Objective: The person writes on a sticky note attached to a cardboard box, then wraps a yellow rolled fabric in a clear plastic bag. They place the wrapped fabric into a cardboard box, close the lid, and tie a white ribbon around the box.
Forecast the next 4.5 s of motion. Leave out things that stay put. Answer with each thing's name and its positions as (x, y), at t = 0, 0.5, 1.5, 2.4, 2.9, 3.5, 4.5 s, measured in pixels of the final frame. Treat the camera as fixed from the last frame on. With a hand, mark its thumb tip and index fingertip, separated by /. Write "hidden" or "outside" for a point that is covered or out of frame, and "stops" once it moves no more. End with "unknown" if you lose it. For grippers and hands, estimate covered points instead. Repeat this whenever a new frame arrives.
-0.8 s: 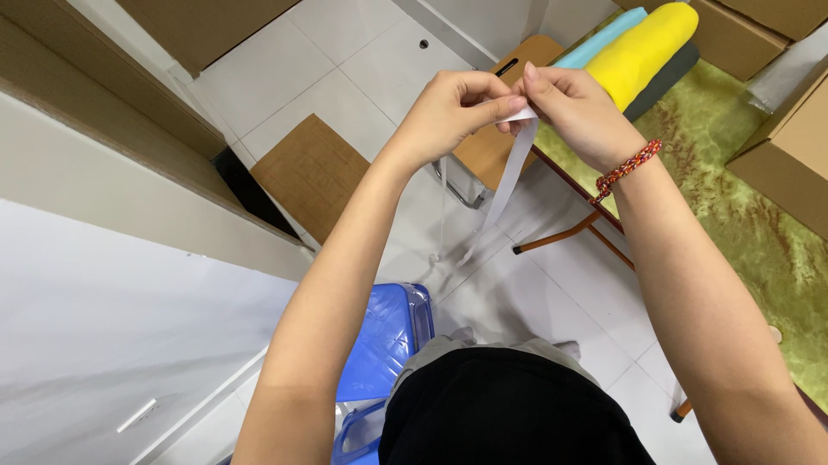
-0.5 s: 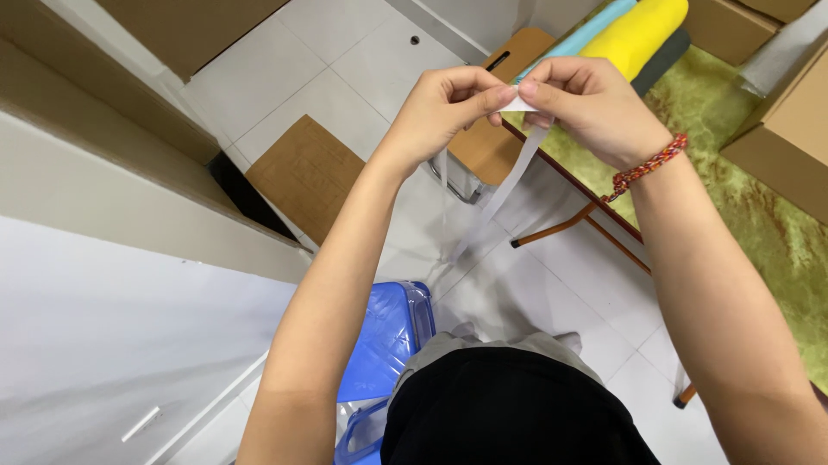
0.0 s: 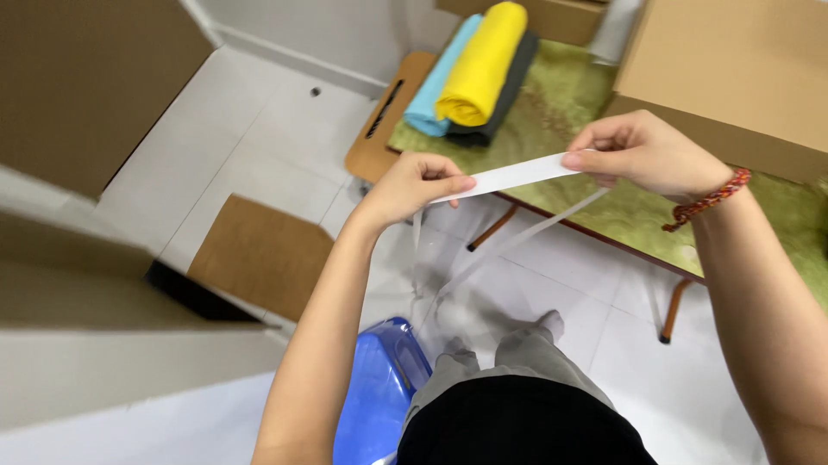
long white ribbon: (517, 174) (734, 172) (750, 64) (727, 75) (721, 81) (730, 97) (719, 87)
flat brown cardboard box: (731, 80) (731, 80) (731, 80) (724, 80) (718, 88) (729, 117) (717, 139)
left hand: (475, 182)/(465, 198) (637, 141)/(618, 154) (654, 34)/(637, 45) (616, 41)/(613, 48) (609, 51)/(605, 60) (608, 72)/(609, 86) (562, 93)/(561, 103)
right hand: (567, 163)/(563, 176) outside outside outside outside outside outside/(821, 174)

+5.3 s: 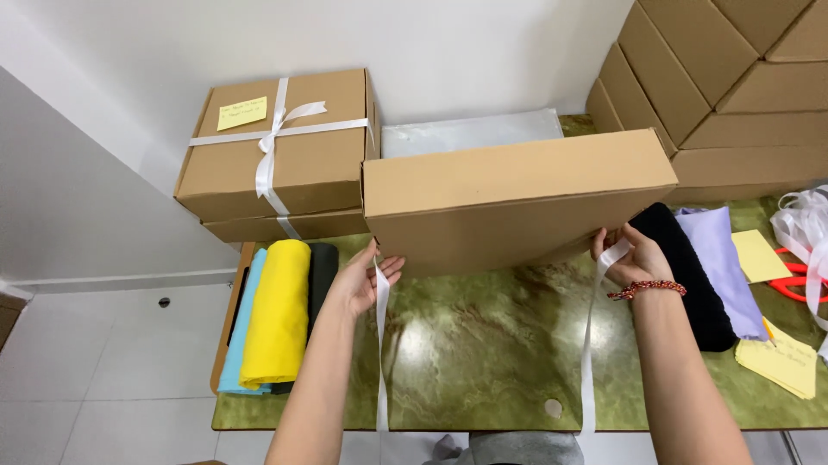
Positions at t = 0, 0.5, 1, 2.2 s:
long white ribbon: (382, 294) (387, 275) (400, 276) (437, 236)
flat brown cardboard box: (511, 201) (502, 192) (501, 191) (498, 177)
left hand: (376, 237)/(378, 250) (366, 236)/(377, 244) (389, 245)/(392, 242) (469, 230)/(464, 239)
right hand: (624, 222)/(619, 228) (603, 220)/(594, 225) (573, 222)/(571, 233) (529, 232)/(526, 233)

